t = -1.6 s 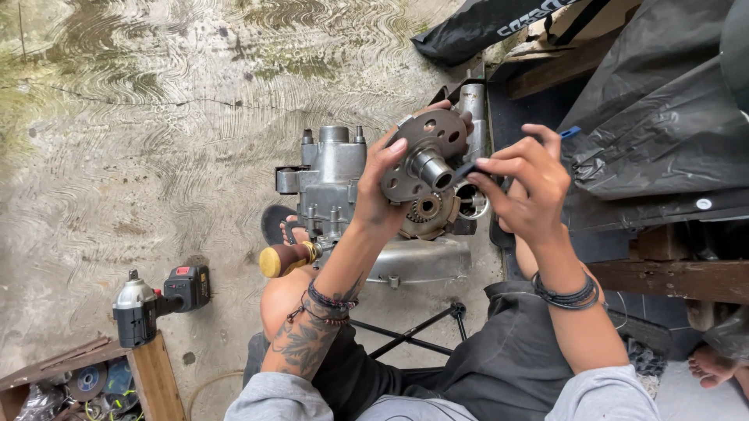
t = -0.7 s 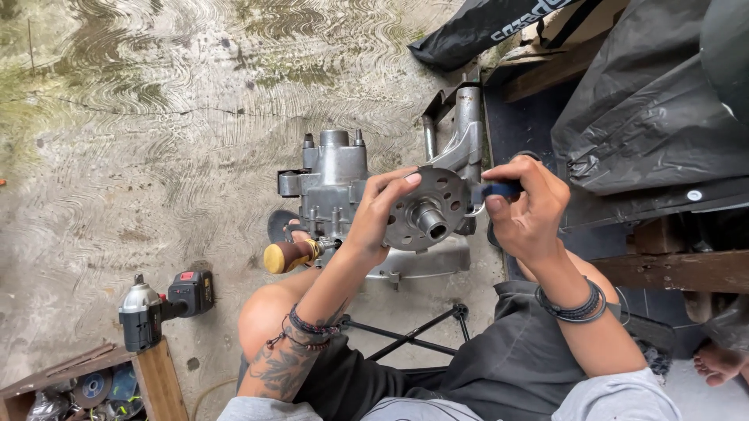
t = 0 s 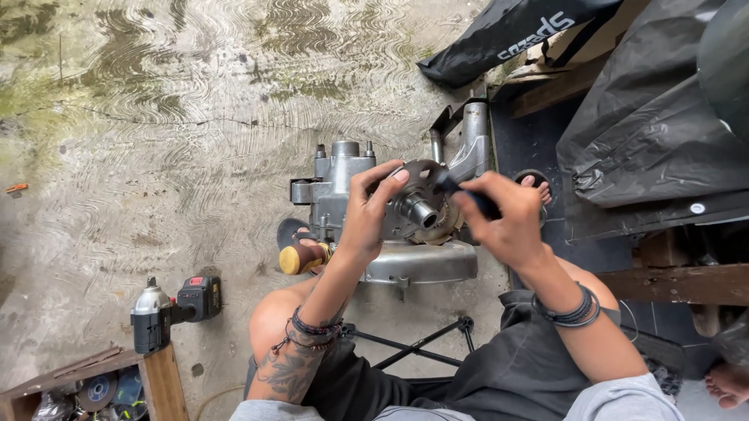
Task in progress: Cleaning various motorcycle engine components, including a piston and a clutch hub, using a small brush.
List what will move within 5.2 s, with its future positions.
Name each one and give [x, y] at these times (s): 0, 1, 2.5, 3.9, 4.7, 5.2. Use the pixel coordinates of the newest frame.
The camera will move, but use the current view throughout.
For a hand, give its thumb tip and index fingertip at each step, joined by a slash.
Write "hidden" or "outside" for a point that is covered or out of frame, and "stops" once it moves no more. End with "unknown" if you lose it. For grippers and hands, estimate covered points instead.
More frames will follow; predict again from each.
round metal clutch hub plate with holes: [414, 196] [418, 201] [436, 211] [429, 198] [416, 188] [421, 185]
small blue-handled brush: [477, 202] [493, 188] outside [508, 200] [477, 200] [502, 177]
left hand: [400, 175]/[400, 165] [401, 170]/[395, 165] [432, 182]/[429, 170] [422, 161]/[404, 169] [406, 154]/[394, 154] [400, 155]/[399, 156]
right hand: [453, 194]/[459, 189] [471, 178]/[477, 177] outside [483, 189]/[490, 184] [447, 191]/[456, 184] [480, 169]/[486, 166]

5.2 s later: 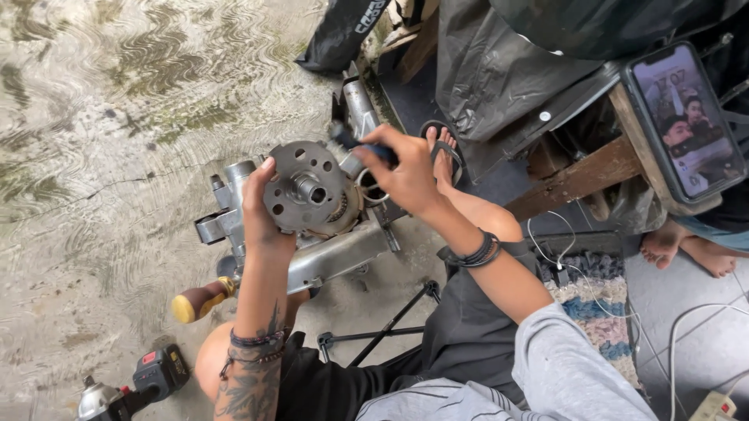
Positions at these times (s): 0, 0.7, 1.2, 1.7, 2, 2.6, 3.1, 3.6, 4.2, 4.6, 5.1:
round metal clutch hub plate with holes: [305, 186] [281, 166] [285, 164] [285, 155] [330, 141] [330, 149] [348, 241] [338, 258] [347, 270] [347, 269] [340, 270]
small blue-handled brush: [377, 151] [355, 165] [364, 153] [353, 162] [370, 151] [388, 153] [432, 200] [408, 306] [395, 270] [401, 274] [411, 287]
left hand: [267, 165]/[276, 165] [221, 153]/[272, 110] [238, 158]/[291, 105] [241, 152]/[280, 97] [274, 158]/[270, 98] [345, 174]/[319, 135] [362, 233]/[356, 235] [335, 244]/[324, 239] [344, 262]/[327, 263] [342, 277]/[331, 227] [344, 282]/[328, 232]
right hand: [353, 151]/[359, 145] [331, 205]/[338, 146] [366, 158]/[357, 147] [334, 191]/[328, 133] [352, 150]/[347, 140] [356, 171]/[357, 134] [439, 195]/[427, 183] [409, 302]/[409, 282] [373, 267]/[385, 238] [375, 273]/[389, 243] [406, 289]/[406, 257]

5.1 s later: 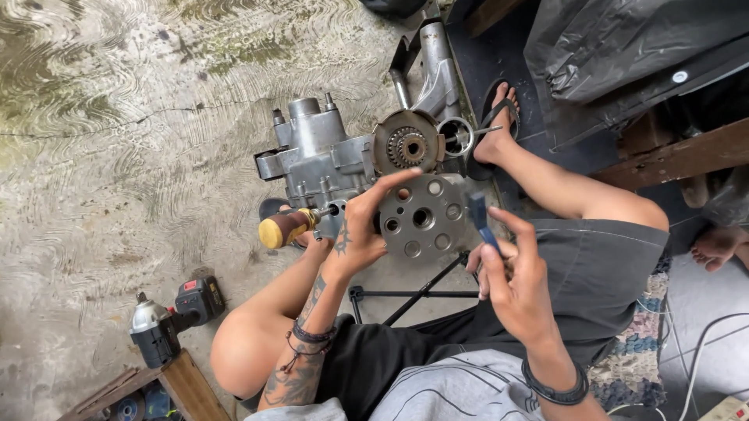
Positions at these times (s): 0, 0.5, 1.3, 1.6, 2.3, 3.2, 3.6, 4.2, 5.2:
small blue-handled brush: [494, 246] [463, 267] [481, 257] [485, 249] [466, 270] [466, 288] [457, 277] [453, 277] [458, 265]
left hand: [424, 231]/[417, 175] [427, 227]/[422, 176] [427, 228]/[423, 203] [427, 230]/[424, 204] [420, 221]/[423, 205] [416, 216]/[412, 168] [425, 226]/[411, 163] [424, 227]/[412, 171] [427, 224]/[413, 170]
right hand: [489, 246]/[492, 213] [455, 261]/[441, 255] [464, 248]/[458, 253] [466, 246]/[461, 254] [466, 279]/[451, 241] [462, 294]/[447, 257] [457, 277]/[432, 245] [445, 276]/[424, 249] [443, 255]/[428, 235]

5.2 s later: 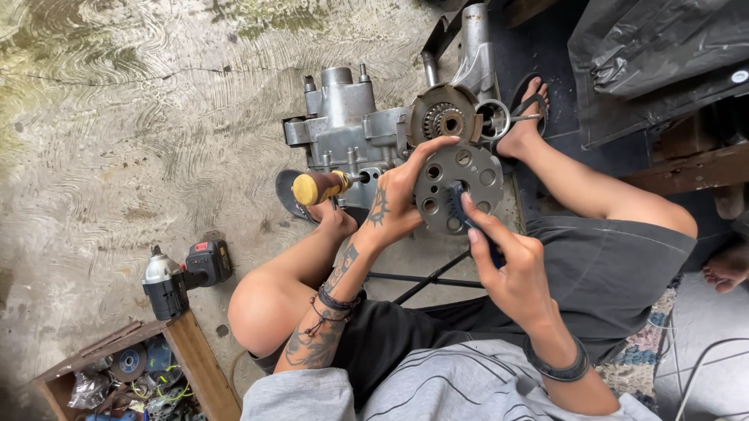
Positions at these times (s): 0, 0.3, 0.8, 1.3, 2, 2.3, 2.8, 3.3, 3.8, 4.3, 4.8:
small blue-handled brush: [488, 242] [490, 243] [478, 262] [473, 264] [475, 262] [474, 261] [482, 259] [502, 237] [505, 259] [517, 260] [534, 215]
right hand: [473, 231]/[461, 209] [475, 232]/[462, 207] [458, 247]/[444, 224] [453, 247]/[437, 225] [453, 245]/[439, 224] [451, 247]/[436, 225] [464, 242]/[447, 218] [490, 224]/[476, 194] [484, 244]/[472, 217] [496, 244]/[483, 218] [501, 202]/[486, 196]

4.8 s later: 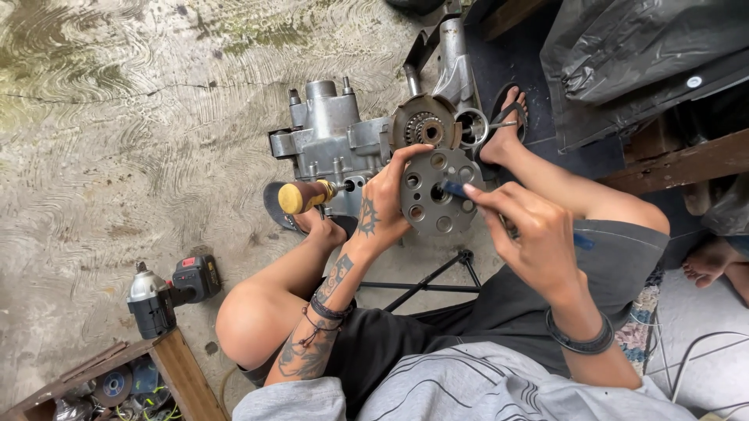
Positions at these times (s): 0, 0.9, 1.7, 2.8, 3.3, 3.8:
small blue-handled brush: [515, 214] [526, 182] [520, 183] [465, 195] [460, 205] [461, 206]
left hand: [436, 198]/[429, 147] [436, 198]/[428, 147] [439, 197]/[428, 144] [442, 194]/[432, 160] [436, 206]/[421, 194] [441, 201]/[436, 164]
right hand: [483, 203]/[468, 198] [477, 172]/[474, 169] [473, 176]/[468, 171] [458, 189]/[446, 182] [447, 202]/[440, 196] [446, 197]/[439, 193]

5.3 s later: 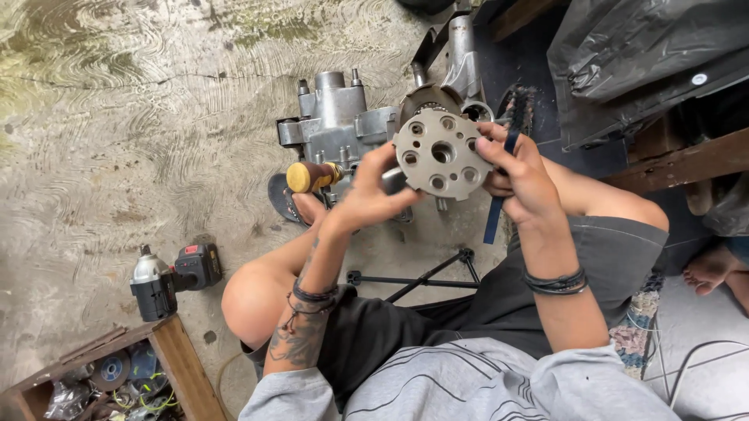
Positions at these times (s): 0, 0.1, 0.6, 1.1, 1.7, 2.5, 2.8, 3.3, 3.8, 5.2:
round metal clutch hub plate with holes: [442, 153] [449, 157] [423, 197] [424, 197] [426, 200] [427, 206] [430, 203] [431, 205] [431, 203] [424, 208]
small blue-handled brush: [506, 164] [511, 167] [486, 204] [484, 203] [484, 207] [459, 255] [461, 256] [446, 275] [473, 245] [449, 247]
left hand: [434, 194]/[429, 160] [414, 179]/[420, 162] [377, 218]/[412, 129] [414, 201]/[418, 137] [430, 188]/[415, 171] [432, 185]/[428, 180] [436, 186]/[432, 171] [427, 180]/[431, 165] [439, 193]/[430, 167] [436, 174]/[437, 162]
right hand: [479, 139]/[469, 130] [486, 142]/[473, 134] [458, 184]/[458, 166] [458, 183]/[461, 162] [456, 187]/[460, 165] [445, 245]/[437, 219] [446, 247]/[435, 227] [432, 264]/[419, 247] [457, 230]/[445, 217] [430, 230]/[414, 222]

